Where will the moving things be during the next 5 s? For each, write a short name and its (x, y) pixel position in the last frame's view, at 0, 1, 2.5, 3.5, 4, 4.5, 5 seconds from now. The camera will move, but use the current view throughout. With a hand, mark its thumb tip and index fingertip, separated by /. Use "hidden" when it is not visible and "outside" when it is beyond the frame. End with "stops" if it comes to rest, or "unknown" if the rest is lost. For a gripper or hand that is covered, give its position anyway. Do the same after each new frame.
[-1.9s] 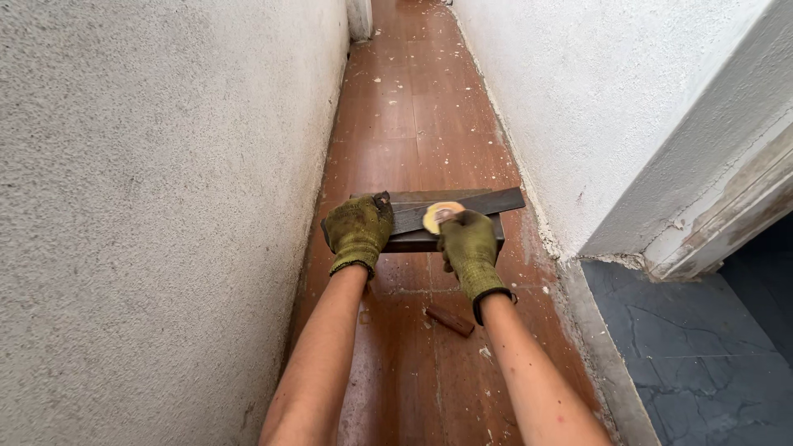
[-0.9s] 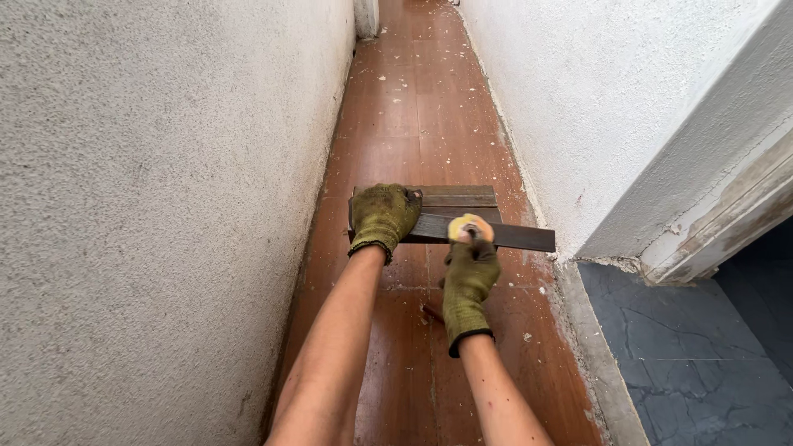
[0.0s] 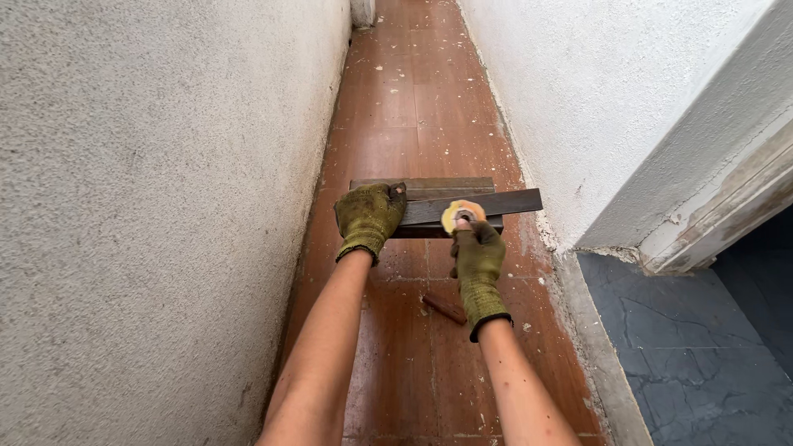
long dark flat metal bar: (449, 209) (451, 225) (455, 213) stops
yellow-orange sanding disc: (463, 218) (483, 222) (536, 220) (429, 222) (421, 224) (451, 222) (488, 221)
right hand: (453, 223)/(451, 234) (478, 226)/(475, 226) (526, 219)/(522, 225) (430, 228)/(428, 238) (416, 230)/(417, 241) (448, 228)/(445, 227) (480, 226)/(478, 230)

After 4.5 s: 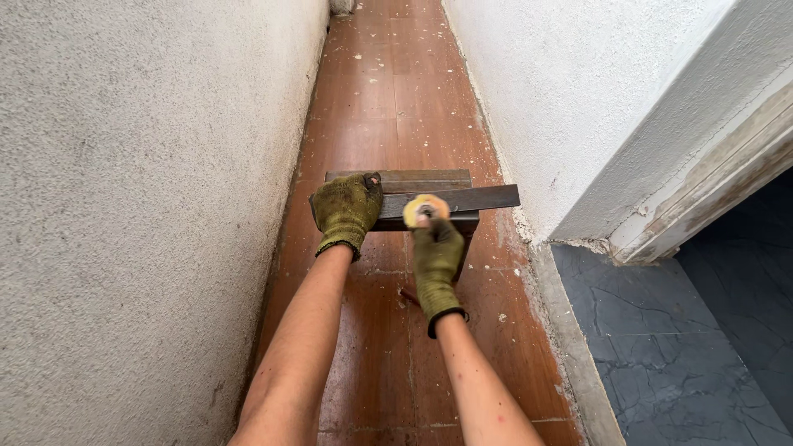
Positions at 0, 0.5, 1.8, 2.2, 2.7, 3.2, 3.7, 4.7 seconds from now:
yellow-orange sanding disc: (426, 212) (463, 211) (490, 200) (476, 196) (488, 193) (485, 192) (422, 202) (401, 195)
left hand: (373, 173)/(361, 192) (373, 173)/(362, 190) (373, 170)/(367, 188) (373, 165)/(361, 189) (373, 165)/(366, 189) (374, 168)/(367, 191) (372, 166)/(364, 188) (397, 175)/(371, 196)
right hand: (423, 218)/(420, 218) (455, 216)/(453, 220) (489, 204)/(492, 212) (474, 199)/(476, 202) (475, 199)/(475, 201) (496, 190)/(496, 196) (432, 203)/(433, 207) (395, 196)/(396, 215)

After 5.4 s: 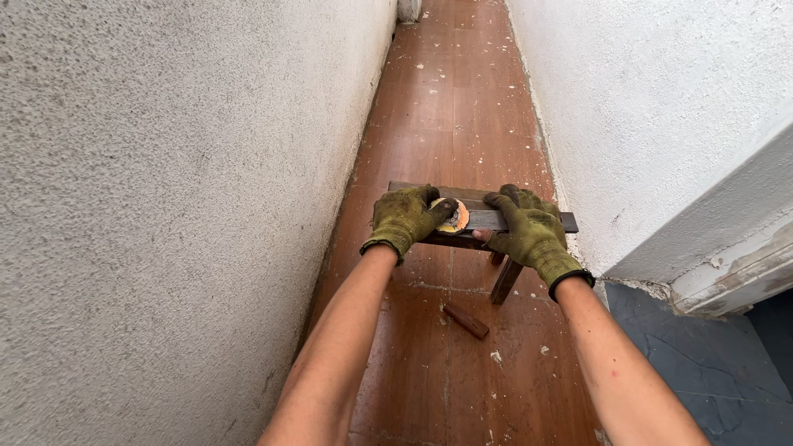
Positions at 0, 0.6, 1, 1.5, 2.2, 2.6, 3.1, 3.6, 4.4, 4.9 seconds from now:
yellow-orange sanding disc: (449, 216) (411, 183) (415, 179) (421, 211) (397, 209) (398, 208) (405, 201) (426, 202) (412, 203) (406, 199)
left hand: (456, 206)/(434, 198) (419, 171)/(409, 185) (409, 169)/(399, 176) (448, 221)/(410, 195) (400, 227)/(400, 197) (395, 233)/(403, 199) (412, 220)/(411, 195) (422, 222)/(436, 202) (430, 226)/(437, 201) (402, 216)/(407, 190)
right hand: (473, 238)/(489, 200) (469, 237)/(492, 202) (470, 230)/(493, 202) (474, 202)/(482, 189) (468, 207)/(480, 188) (459, 220)/(475, 202) (464, 204)/(481, 191) stops

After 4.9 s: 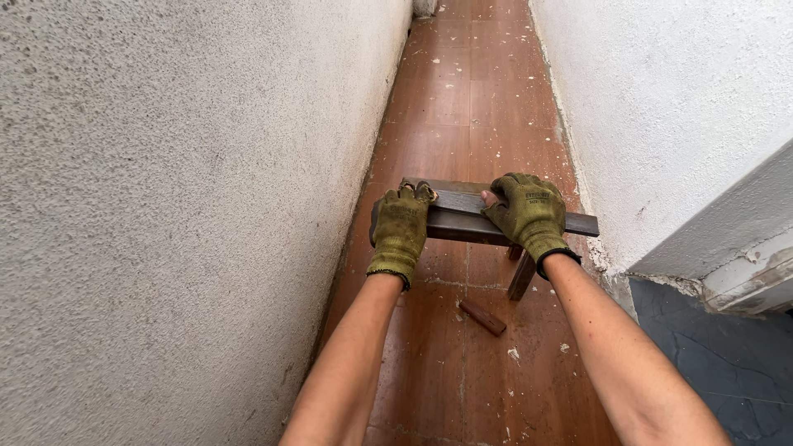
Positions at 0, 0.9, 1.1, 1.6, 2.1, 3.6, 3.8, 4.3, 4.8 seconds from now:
yellow-orange sanding disc: (419, 195) (449, 199) (451, 197) (466, 200) (437, 197) (431, 210) (432, 207) (430, 196) (461, 208)
left hand: (414, 211)/(420, 185) (446, 206)/(457, 198) (462, 200)/(456, 201) (456, 217)/(480, 200) (433, 208)/(449, 192) (422, 223)/(440, 204) (421, 225)/(444, 203) (434, 211)/(441, 185) (451, 222)/(466, 201)
right hand: (481, 197)/(496, 193) (506, 177)/(512, 183) (509, 185)/(518, 186) stops

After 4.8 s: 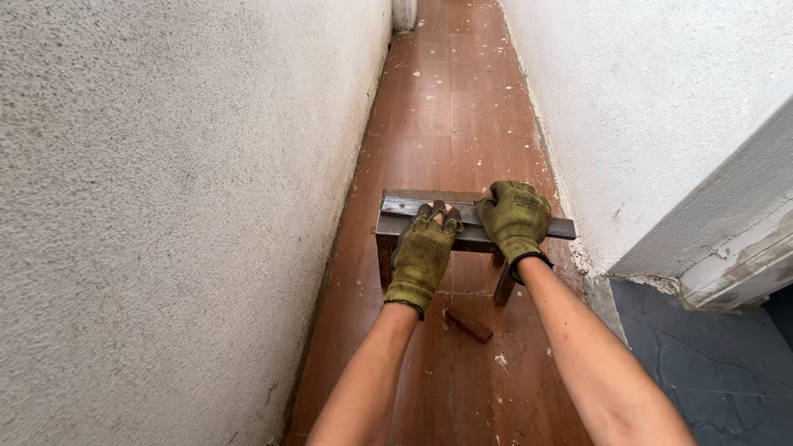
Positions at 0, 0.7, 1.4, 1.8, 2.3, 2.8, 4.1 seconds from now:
yellow-orange sanding disc: (442, 217) (402, 216) (409, 207) (441, 213) (455, 203) stops
left hand: (433, 231)/(447, 211) (393, 235)/(410, 208) (410, 225)/(418, 199) (433, 230)/(456, 208) (444, 237)/(462, 212) (445, 233)/(465, 210) (452, 232)/(465, 209)
right hand: (485, 194)/(493, 198) (487, 194)/(494, 197) (484, 196)/(492, 200) (486, 197)/(494, 201) (484, 193)/(493, 202) (485, 191)/(493, 203) (503, 173)/(500, 202)

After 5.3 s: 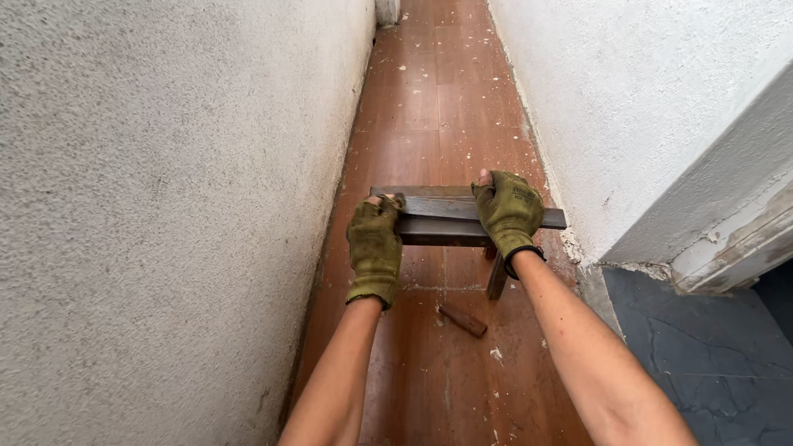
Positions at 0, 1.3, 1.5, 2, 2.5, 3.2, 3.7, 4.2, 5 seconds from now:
long dark flat metal bar: (467, 209) (457, 212) (458, 212) (451, 205) (453, 206) (452, 205) (453, 206) (450, 206) (454, 200)
yellow-orange sanding disc: (385, 203) (373, 204) (379, 206) (401, 204) (386, 201) (404, 202) (388, 198) (370, 199) (433, 197)
left hand: (381, 225)/(393, 203) (372, 224)/(386, 202) (379, 224)/(392, 203) (397, 219)/(416, 197) (388, 223)/(398, 199) (407, 218)/(416, 200) (390, 211)/(398, 193) (371, 213)/(382, 200) (435, 215)/(443, 198)
right hand: (479, 176)/(482, 193) (480, 228)/(499, 208) (476, 220)/(479, 203) (445, 211)/(476, 204) (450, 211)/(480, 205) (446, 210)/(477, 205) (448, 209)/(477, 201) stops

